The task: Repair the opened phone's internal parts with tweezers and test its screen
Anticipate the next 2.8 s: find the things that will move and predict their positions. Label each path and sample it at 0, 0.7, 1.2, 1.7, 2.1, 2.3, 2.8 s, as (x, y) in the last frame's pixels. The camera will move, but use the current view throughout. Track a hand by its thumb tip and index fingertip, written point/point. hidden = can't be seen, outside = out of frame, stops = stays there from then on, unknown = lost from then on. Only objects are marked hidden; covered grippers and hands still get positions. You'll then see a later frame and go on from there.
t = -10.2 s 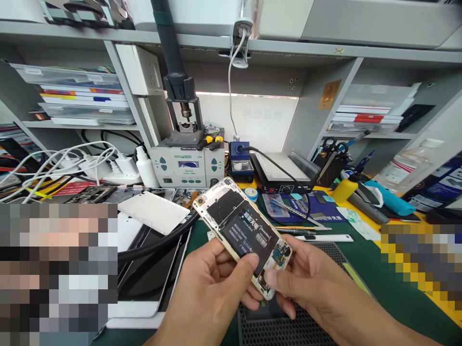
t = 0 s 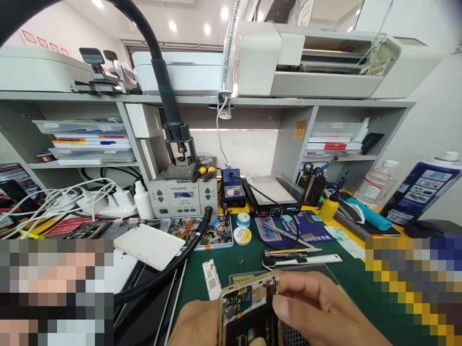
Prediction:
opened gold phone with black battery: hidden hidden (243, 302) (244, 247) (215, 278) (202, 282) (208, 294)

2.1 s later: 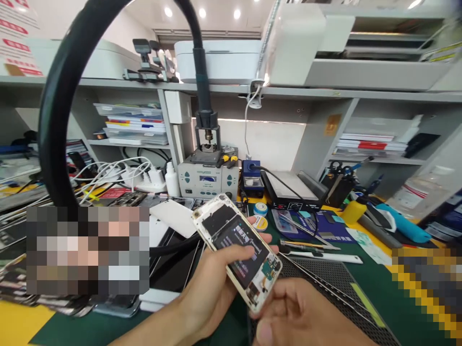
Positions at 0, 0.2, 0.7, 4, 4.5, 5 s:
opened gold phone with black battery: (237, 249) (225, 250) (230, 260) (223, 257) (221, 258) (219, 258)
left hand: (255, 246)/(256, 225) (238, 246)/(244, 230) (245, 251)/(251, 254) (241, 245)/(237, 236) unknown
right hand: outside/(255, 332) (264, 300)/(265, 307) (265, 320)/(253, 311) unknown

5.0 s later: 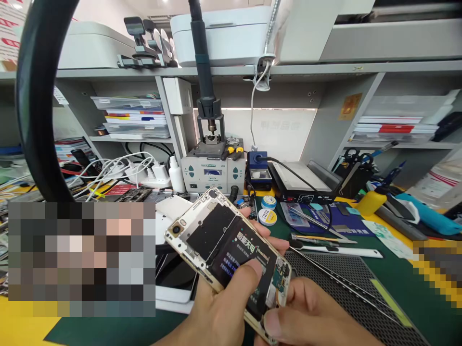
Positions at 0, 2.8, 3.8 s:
opened gold phone with black battery: (230, 258) (231, 255) (268, 250)
left hand: (255, 255)/(263, 236) (253, 248)/(244, 218) (260, 228)/(264, 227)
right hand: (267, 324)/(255, 339) (267, 299)/(254, 322) (289, 252)/(294, 268)

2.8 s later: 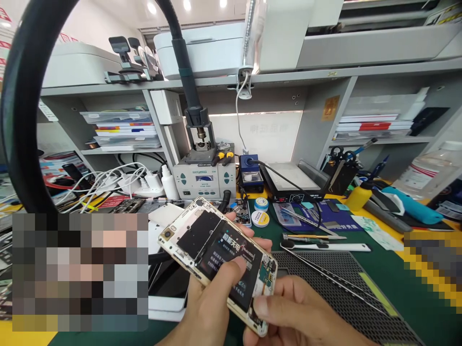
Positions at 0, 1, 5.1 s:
opened gold phone with black battery: (219, 259) (257, 251) (269, 283)
left hand: (240, 251)/(233, 222) (248, 231)/(254, 229) (240, 214)/(241, 224)
right hand: (253, 299)/(243, 323) (276, 253)/(282, 268) (283, 215)/(281, 251)

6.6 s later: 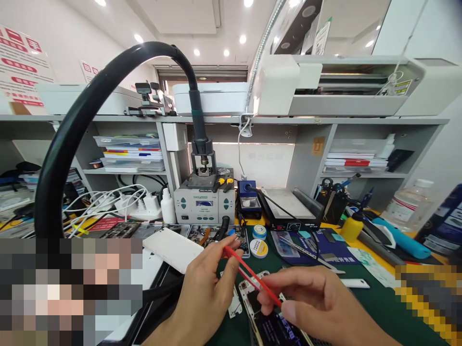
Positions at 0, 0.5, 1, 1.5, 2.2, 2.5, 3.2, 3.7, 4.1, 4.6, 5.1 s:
red tape roll: (254, 279) (253, 279) (260, 286) (260, 286) (251, 278) (251, 279) (253, 293) (253, 286) (253, 284) (259, 285) (259, 286)
left hand: (235, 255)/(238, 239) (239, 267)/(251, 247) (236, 262)/(243, 246) (237, 265)/(249, 250) (233, 258)/(245, 239) (233, 258)/(244, 237) (244, 277)/(245, 249) (264, 302)/(263, 264) (270, 294)/(263, 264) (274, 299)/(267, 261) (274, 296)/(268, 268)
right hand: (279, 305)/(262, 288) (276, 302)/(258, 288) (279, 299)/(259, 284) (280, 290)/(267, 298) (270, 281)/(263, 280) (269, 282)/(265, 282) (271, 266)/(273, 262) (272, 269)/(270, 264) (280, 281)/(268, 259) (278, 287)/(263, 265) (286, 277)/(268, 258)

